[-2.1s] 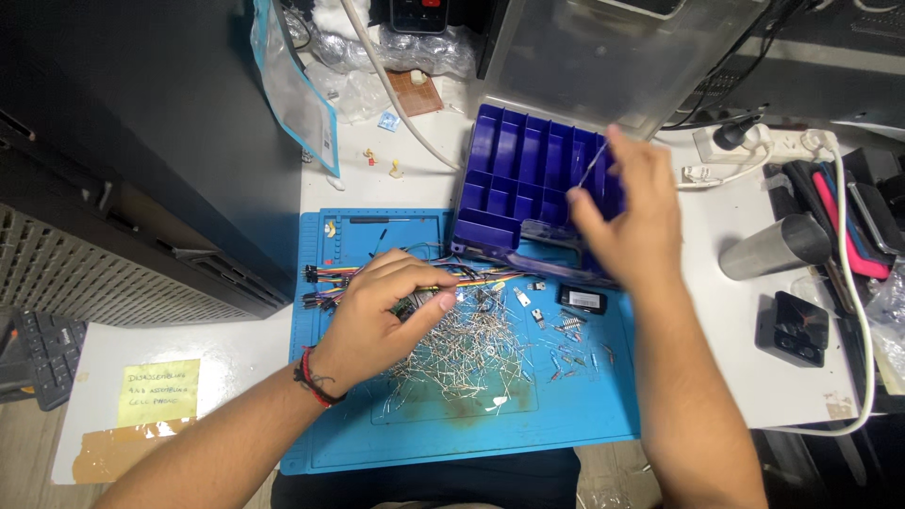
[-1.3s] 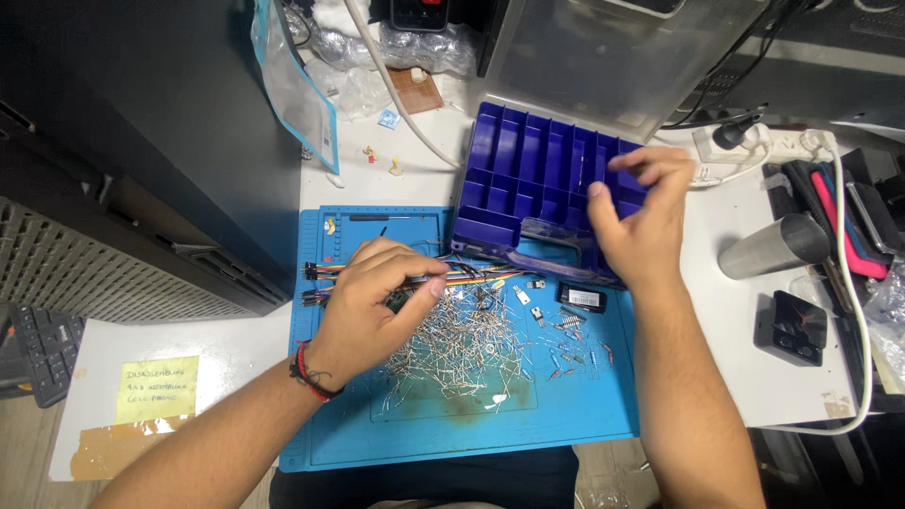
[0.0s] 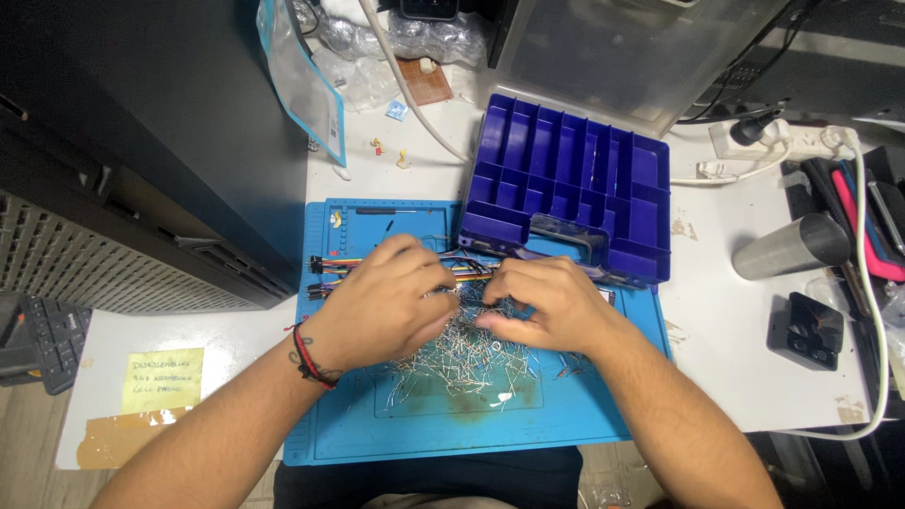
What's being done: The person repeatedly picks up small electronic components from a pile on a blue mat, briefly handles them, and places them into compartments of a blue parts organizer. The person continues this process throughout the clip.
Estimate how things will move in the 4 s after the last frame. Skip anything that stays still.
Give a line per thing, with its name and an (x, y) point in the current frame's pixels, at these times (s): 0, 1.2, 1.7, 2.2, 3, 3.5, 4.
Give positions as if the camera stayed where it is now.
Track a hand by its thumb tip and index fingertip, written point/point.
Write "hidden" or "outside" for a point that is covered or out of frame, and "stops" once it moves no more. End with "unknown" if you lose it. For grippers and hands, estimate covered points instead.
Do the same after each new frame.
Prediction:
left hand: (454, 311)/(449, 304) (459, 303)/(463, 301) (464, 307)/(468, 308) (471, 312)/(477, 309) (463, 307)/(471, 306) (464, 307)/(470, 308) (464, 302)/(460, 303)
right hand: (475, 312)/(490, 305) (462, 314)/(471, 305) stops

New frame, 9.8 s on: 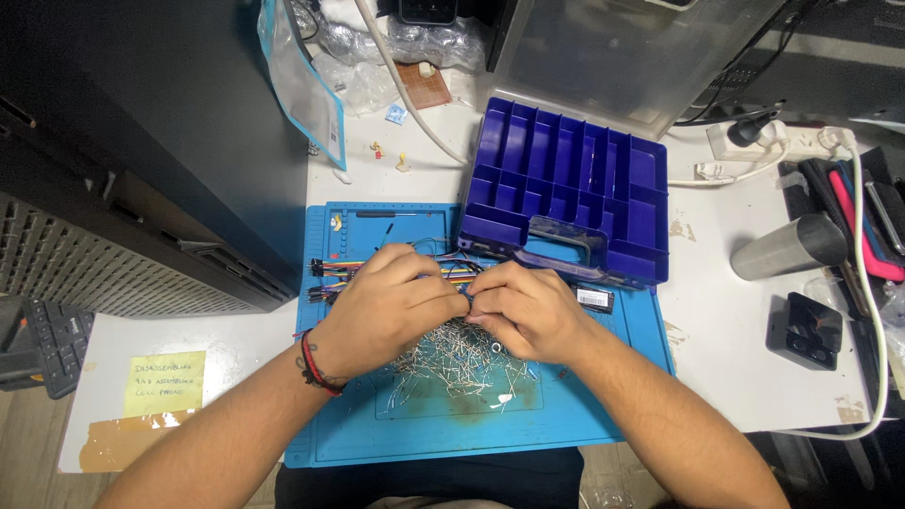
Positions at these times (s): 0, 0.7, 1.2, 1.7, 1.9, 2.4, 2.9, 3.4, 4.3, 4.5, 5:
small resistor with wire leads: (470, 310) (478, 306) (471, 303) (471, 307) (471, 308) (476, 304) (610, 174) hidden hidden hidden hidden
small resistor with wire leads: hidden hidden hidden hidden hidden hidden hidden hidden hidden (450, 323) (471, 303)
left hand: (458, 307)/(461, 303) (451, 296)/(459, 291) (460, 303)/(461, 299) (461, 307)/(463, 303) (461, 307)/(463, 305) (462, 304)/(464, 297) (458, 299)/(462, 290) (421, 281)/(452, 286) (418, 277)/(439, 297) (419, 278)/(440, 297) (461, 307)/(468, 299)
right hand: (472, 308)/(473, 311) (487, 303)/(489, 315) (477, 302)/(477, 298) (473, 304)/(472, 307) (475, 305)/(472, 308) (482, 303)/(487, 303) (621, 181)/(624, 182) (594, 193)/(587, 167) (455, 327)/(462, 322) (452, 326)/(457, 321) (465, 303)/(465, 304)

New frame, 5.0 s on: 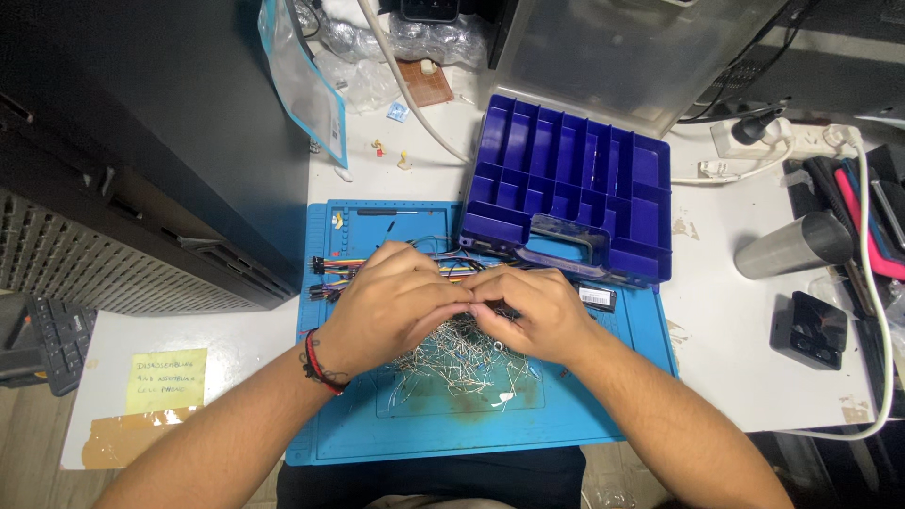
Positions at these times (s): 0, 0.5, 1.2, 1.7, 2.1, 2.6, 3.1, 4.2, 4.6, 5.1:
right hand: (467, 301)/(466, 301) (470, 307)/(483, 299) (470, 301)/(470, 300) (479, 293)/(475, 296) (478, 291)/(475, 302) (484, 299)/(495, 290) (471, 302)/(476, 302) (478, 298)/(480, 305) (472, 299)/(472, 297) (472, 294)/(472, 294)

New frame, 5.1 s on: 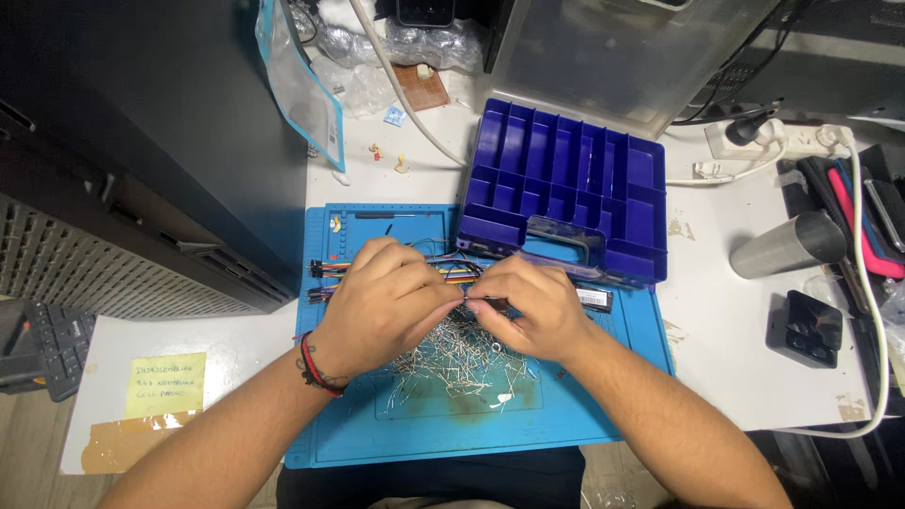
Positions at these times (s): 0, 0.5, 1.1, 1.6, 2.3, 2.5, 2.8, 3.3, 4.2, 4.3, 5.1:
small resistor with wire leads: (465, 298) (467, 300) (469, 299) (468, 299) (473, 301) (473, 302) (470, 298) (469, 293) (596, 165) hidden hidden
left hand: (455, 297)/(458, 293) (458, 300)/(460, 291) (459, 298)/(464, 299) (458, 298)/(463, 299) (461, 305)/(466, 306) (461, 305)/(468, 307) (459, 298)/(467, 300) (455, 293)/(460, 295) (446, 279)/(449, 277) (444, 277)/(451, 276) (398, 266)/(431, 269)
right hand: (469, 296)/(469, 296) (469, 296)/(472, 297) (470, 296)/(473, 298) (471, 295)/(472, 296) (470, 296)/(475, 298) (471, 298)/(476, 300) (474, 293)/(477, 293) (475, 288)/(473, 288) (594, 179)/(611, 170) (590, 172)/(616, 162) (454, 335)/(463, 319)

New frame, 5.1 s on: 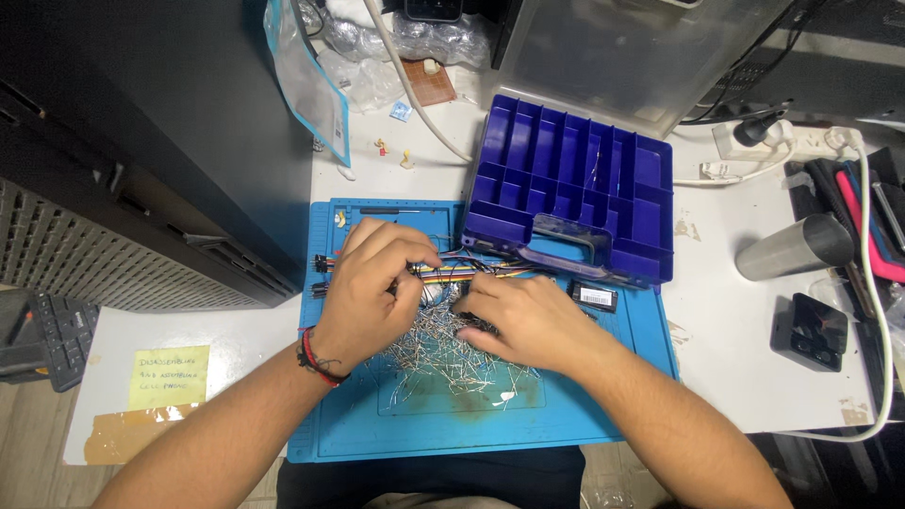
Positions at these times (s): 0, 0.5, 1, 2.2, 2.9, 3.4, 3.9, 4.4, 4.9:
small resistor with wire leads: hidden hidden hidden (477, 286) (475, 306) (472, 302) stops
left hand: (405, 262)/(437, 266) (429, 280)/(453, 278) (430, 280)/(454, 281) (457, 297)/(462, 287) (466, 303)/(469, 300) (461, 300)/(465, 298) (462, 301)/(465, 298) (459, 294)/(461, 289) (461, 296)/(468, 289)
right hand: (459, 333)/(468, 316) (476, 304)/(476, 306) (473, 329)/(477, 317) (488, 280)/(486, 267) (472, 310)/(479, 314) (473, 301)/(475, 301) (478, 295)/(474, 301) (487, 290)/(485, 295) (474, 297)/(474, 294)

